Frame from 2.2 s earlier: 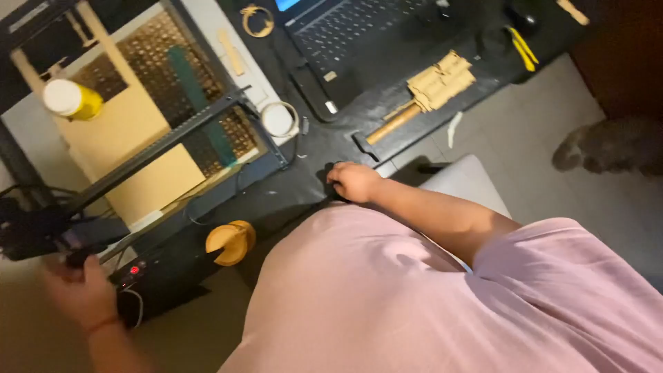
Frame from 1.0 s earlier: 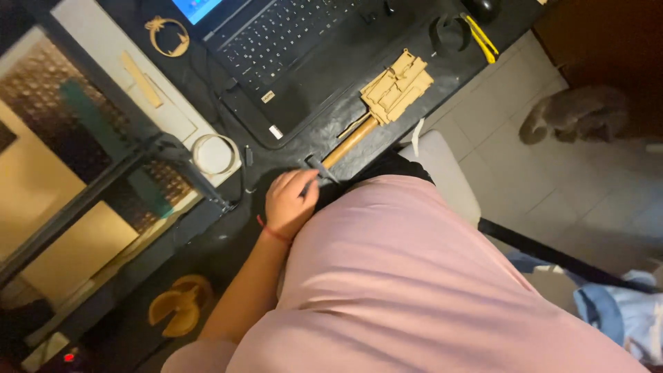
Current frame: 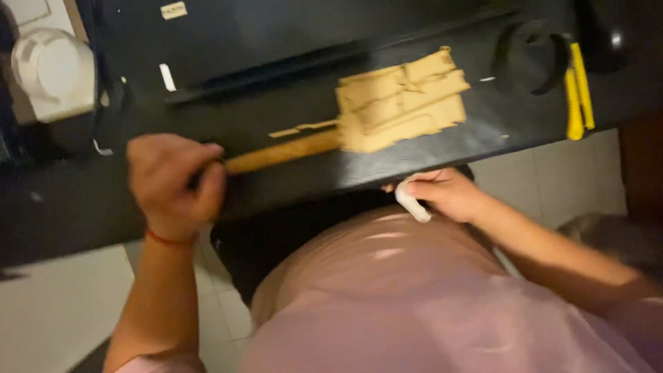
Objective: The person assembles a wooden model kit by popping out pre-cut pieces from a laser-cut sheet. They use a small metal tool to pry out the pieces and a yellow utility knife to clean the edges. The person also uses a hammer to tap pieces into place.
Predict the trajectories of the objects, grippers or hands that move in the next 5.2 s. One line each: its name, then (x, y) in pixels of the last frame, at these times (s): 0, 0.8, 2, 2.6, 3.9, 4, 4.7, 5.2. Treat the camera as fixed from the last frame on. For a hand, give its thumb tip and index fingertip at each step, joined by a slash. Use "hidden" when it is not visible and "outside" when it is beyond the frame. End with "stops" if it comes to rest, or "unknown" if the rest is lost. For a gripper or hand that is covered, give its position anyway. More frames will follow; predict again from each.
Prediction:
long wooden strip with slots and eyelet: hidden hidden hidden hidden (405, 119) (406, 127) (428, 190) (357, 248)
left hand: (219, 163)/(220, 154) (419, 117)/(404, 86) (374, 86)/(363, 101) outside (346, 111)/(344, 107) (344, 105)/(343, 106) (414, 188)/(419, 134) (351, 207)/(349, 191)
right hand: (400, 189)/(402, 194) (515, 135)/(481, 156) (457, 44)/(444, 40) outside outside outside (459, 95)/(456, 89) (450, 165)/(443, 151)

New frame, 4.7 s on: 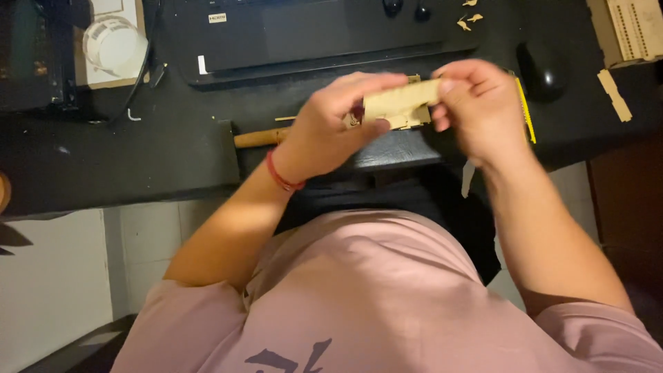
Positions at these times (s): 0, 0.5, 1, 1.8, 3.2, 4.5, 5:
long wooden strip with slots and eyelet: (399, 99) (345, 164) (338, 143) stops
long wooden strip with slots and eyelet: (391, 100) (391, 100) (391, 100) (374, 90) (409, 124) (413, 134) (399, 145)
left hand: (393, 121)/(400, 84) (344, 171)/(344, 156) (330, 149)/(333, 137) (351, 117)/(353, 96) (433, 127)/(428, 136) (437, 121)/(421, 148) (413, 128)/(394, 145)
right hand: (436, 84)/(433, 80) (428, 146)/(423, 133) (398, 144)/(395, 128) (422, 118)/(412, 87) (463, 132)/(463, 112) (443, 122)/(441, 111) outside

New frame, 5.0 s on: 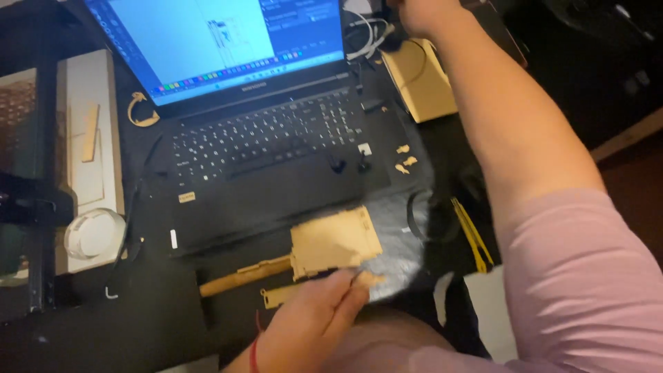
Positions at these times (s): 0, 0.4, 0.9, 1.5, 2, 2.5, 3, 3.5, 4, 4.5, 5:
long wooden strip with slots and eyelet: (365, 281) (343, 284) (347, 282) (389, 274) (389, 269) (390, 262) (390, 265) (387, 269) (384, 273) (336, 271) (306, 293)
thin dark metal tool: hidden hidden hidden (516, 240) (449, 249) (452, 250) (477, 256) (433, 254) (425, 262) (386, 255) (424, 229)
left hand: (365, 292)/(353, 303) (345, 290)/(335, 297) (346, 292)/(335, 300) (382, 283)/(382, 290) (378, 276)/(378, 293) (379, 269)/(383, 277) (383, 274)/(371, 284) (382, 274)/(374, 286) (375, 283)/(389, 281) (334, 279)/(343, 286) (304, 297)/(314, 314)
right hand: (403, 19)/(395, 11) (384, 8)/(389, 2) unknown

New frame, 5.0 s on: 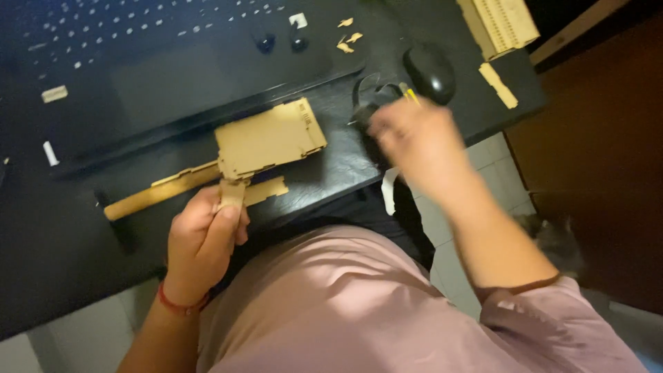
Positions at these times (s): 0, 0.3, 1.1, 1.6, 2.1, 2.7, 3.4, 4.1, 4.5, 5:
thin dark metal tool: (365, 119) hidden hidden (525, 13) (520, 40) (513, 71) (464, 49) (446, 65) (454, 58) (431, 138)
assembled wooden box: (499, 25) (499, 25) (499, 25) (493, 21) (476, 11) (481, 15) (489, 22) stops
small narrow-waisted wooden strip: (498, 85) (498, 85) (498, 85) (498, 85) (498, 85) (492, 79) (438, 54) (422, 79) (437, 60) (441, 97)
black computer mouse: (429, 73) (429, 73) (429, 73) (429, 73) (429, 73) (429, 73) (424, 59) (419, 41) (413, 37) (413, 37)
yellow utility knife: (410, 95) (410, 95) (410, 95) (410, 95) (410, 95) (410, 95) (410, 95) (410, 95) (410, 95) (421, 115)
right hand: (381, 133)/(373, 128) outside/(457, 0) (448, 2)/outside (493, 52)/(516, 21) (476, 22)/(503, 2) (505, 98)/(501, 92) (449, 79)/(453, 73) (439, 90)/(430, 84) (448, 80)/(454, 70) (422, 147)/(433, 134)

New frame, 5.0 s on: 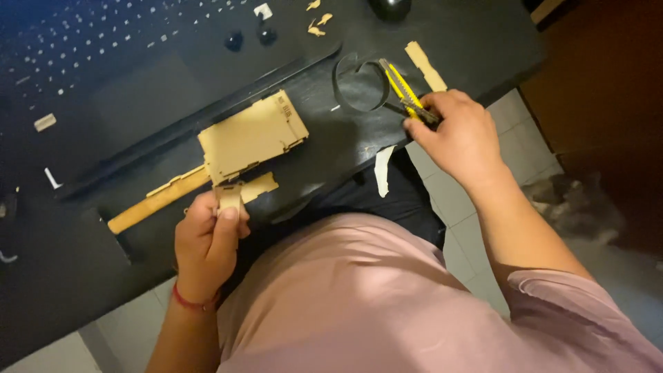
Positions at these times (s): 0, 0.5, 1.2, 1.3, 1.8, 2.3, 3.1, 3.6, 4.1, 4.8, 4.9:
long wooden strip with slots and eyelet: (228, 200) (226, 201) (223, 198) (222, 195) (316, 140) (376, 82) (367, 163) (466, 56) (457, 41) stops
thin dark metal tool: (420, 112) (465, 65) (522, 35) (504, 45) (368, 117) (502, 47) (457, 146) hidden hidden (579, 25) (569, 27)
small narrow-waisted wooden strip: (425, 66) (422, 67) (499, 32) (491, 28) (500, 38) stops
yellow utility knife: (401, 89) (376, 91) stops
short tabbed wooden strip: hidden hidden hidden hidden hidden hidden hidden hidden (258, 168) (521, 23) (518, 25)
left hand: (227, 202)/(241, 214) (227, 211)/(236, 211) (224, 212)/(236, 216) (234, 210)/(231, 199) (297, 185)/(307, 173) (293, 167)/(301, 127) (332, 210)/(343, 193) (283, 192)/(265, 170) (246, 189)/(229, 178) (237, 194)/(220, 164) (236, 192)/(220, 166)
right hand: (411, 122)/(422, 107) (450, 82)/(458, 84) (512, 55)/(516, 43) (501, 46)/(505, 52) (325, 144)/(331, 142) (425, 69)/(427, 79) (408, 175)/(403, 143) (472, 87)/(475, 69) (418, 92)/(435, 50) (538, 42)/(540, 37) (537, 42)/(539, 40)

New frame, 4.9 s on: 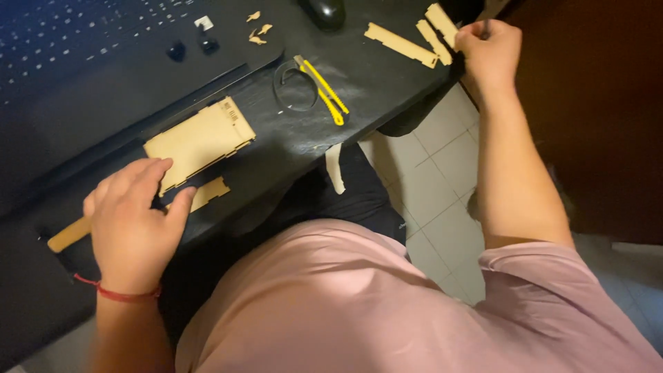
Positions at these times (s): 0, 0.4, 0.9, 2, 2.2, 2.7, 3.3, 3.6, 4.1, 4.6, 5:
thin dark metal tool: (485, 25) (474, 24) (526, 37) (260, 121) (276, 113) (347, 78) (503, 55) (419, 66) (245, 89) (306, 97) (321, 99)
plain rectangular wooden panel: (197, 142) (197, 142) (197, 142) (161, 151) (153, 156) (203, 151) (422, 46) (377, 56) stops
engraved wooden panel with holes: hidden hidden hidden (178, 143) (178, 143) (178, 143) (178, 143) (178, 143) (155, 155) (158, 149) (163, 153)
thin notched wooden stick: (114, 189) (114, 189) (114, 189) (114, 189) (114, 189) (114, 189) (122, 184) (126, 181) (133, 176) (112, 187) (83, 187)
left hand: (188, 193)/(170, 168) (186, 191)/(168, 166) (186, 188)/(174, 170) (176, 183)/(128, 158) (159, 184)/(136, 173) (178, 125)/(196, 124) (182, 187)/(164, 164) (177, 186)/(150, 175) (141, 187)/(150, 194) (129, 200)/(156, 202) (118, 202)/(145, 205)
right hand: (462, 40)/(462, 37) (462, 40)/(467, 54) (497, 41)/(487, 35) (243, 143)/(233, 126) (245, 139)/(242, 123) (305, 105)/(311, 104) (455, 59)/(460, 65) (444, 62)/(433, 67) (236, 123)/(232, 112) (263, 134)/(264, 100) (272, 134)/(277, 105)

